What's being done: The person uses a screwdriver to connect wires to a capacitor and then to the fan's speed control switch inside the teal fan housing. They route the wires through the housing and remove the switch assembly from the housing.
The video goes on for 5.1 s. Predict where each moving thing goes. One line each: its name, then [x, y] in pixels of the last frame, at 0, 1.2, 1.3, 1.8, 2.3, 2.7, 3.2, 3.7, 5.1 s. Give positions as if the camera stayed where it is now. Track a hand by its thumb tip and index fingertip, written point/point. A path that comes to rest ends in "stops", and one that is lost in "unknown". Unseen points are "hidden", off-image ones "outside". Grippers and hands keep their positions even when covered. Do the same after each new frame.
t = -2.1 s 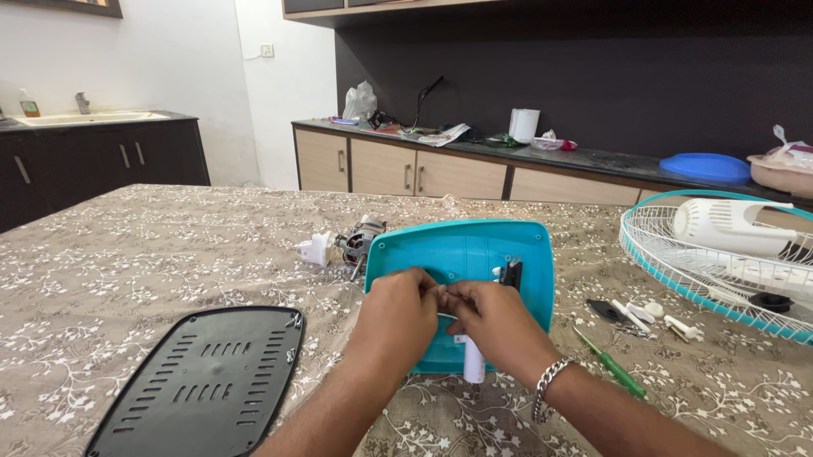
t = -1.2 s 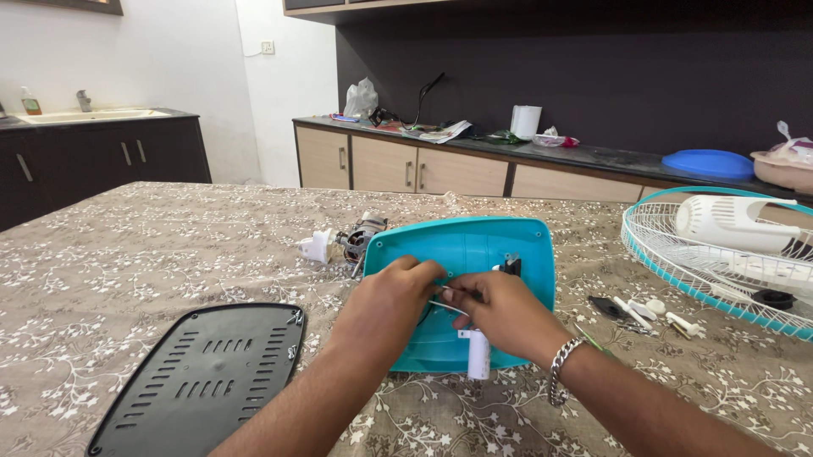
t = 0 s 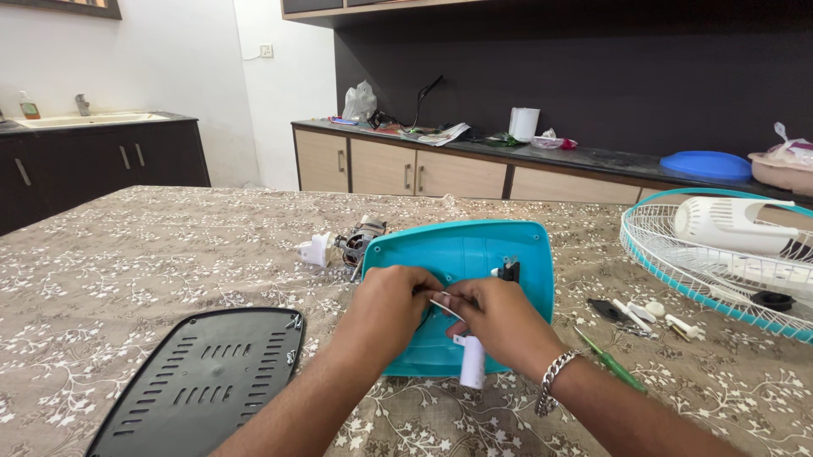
white cylindrical capacitor with wires: [473, 363] [471, 339] [476, 334] [450, 324] [467, 326] [491, 295] [469, 312] [467, 302] [510, 376]
left hand: [426, 296]/[433, 289] [370, 294]/[340, 294] [406, 309]/[384, 312] [457, 317]/[446, 307] [403, 300]/[401, 315] [455, 326]/[446, 296] [436, 310]/[410, 282] [458, 316]/[440, 288] [491, 373]/[486, 358]
right hand: [441, 301]/[441, 309] [480, 311]/[477, 315] [489, 306]/[483, 311] [476, 322]/[467, 319] [466, 339]/[459, 314] [498, 299]/[487, 289] [469, 328]/[479, 301] [480, 314]/[469, 295] [497, 297]/[532, 272]

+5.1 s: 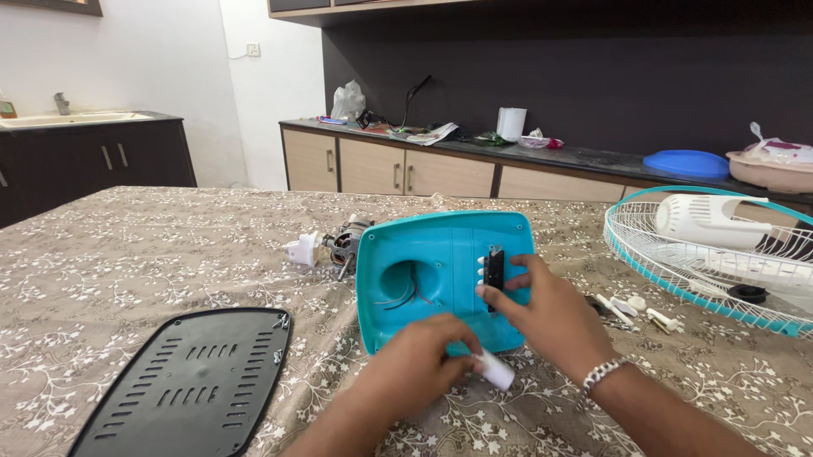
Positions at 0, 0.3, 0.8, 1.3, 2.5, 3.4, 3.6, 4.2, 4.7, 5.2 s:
black speed switch with white buttons: [493, 277] [493, 269] [493, 269] [505, 272] [502, 280] [654, 329] [670, 334] [567, 299] [459, 318] [469, 301]
left hand: [476, 367]/[472, 353] [481, 376]/[472, 366] [477, 377]/[471, 366] [476, 302]/[462, 293] [485, 258]/[498, 247] [467, 199]/[474, 172] [400, 188]/[394, 182] [411, 269]/[386, 258] [488, 339]/[475, 288] [475, 313]/[469, 281]
right hand: [482, 292]/[516, 268] [481, 292]/[509, 289] [482, 289]/[509, 278] [494, 281]/[523, 277] [493, 270]/[519, 282] [647, 296]/[642, 324] [662, 288]/[638, 305] [612, 265]/[579, 281] [516, 285]/[491, 285] [579, 349]/[594, 347]

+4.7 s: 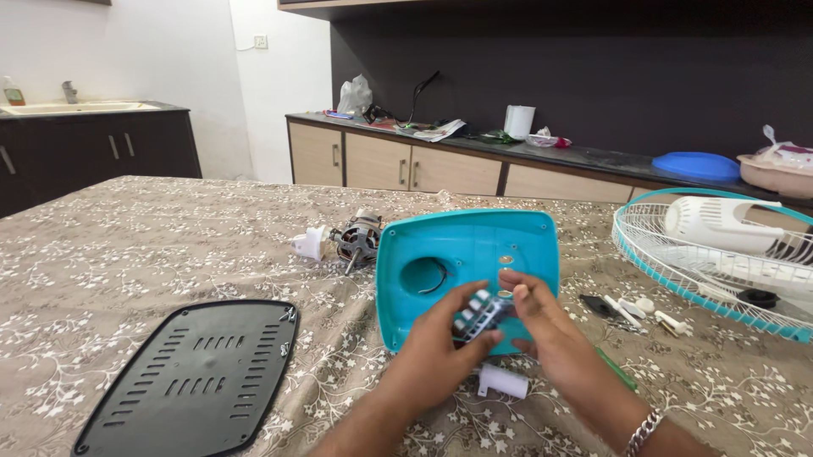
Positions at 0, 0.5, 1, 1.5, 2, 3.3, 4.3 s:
white cylindrical capacitor with wires: [504, 382] [504, 382] [504, 382] [551, 327] stops
black speed switch with white buttons: [481, 317] [476, 301] [463, 288] [450, 291] [461, 295] [486, 318] [484, 341]
green screwdriver: [614, 367] [600, 355] [550, 323] [570, 312] [535, 278] [517, 302] [513, 315]
left hand: [498, 339]/[485, 287] [484, 312]/[478, 280] [463, 286]/[471, 273] [477, 296]/[449, 272] [471, 302]/[473, 284] [496, 332]/[486, 306] [495, 311]/[486, 335]
right hand: [527, 285]/[501, 285] [586, 350]/[601, 349] [528, 330]/[530, 329] [538, 334]/[567, 331] [526, 289]/[513, 263] [505, 307]/[497, 320] [496, 310]/[484, 322]

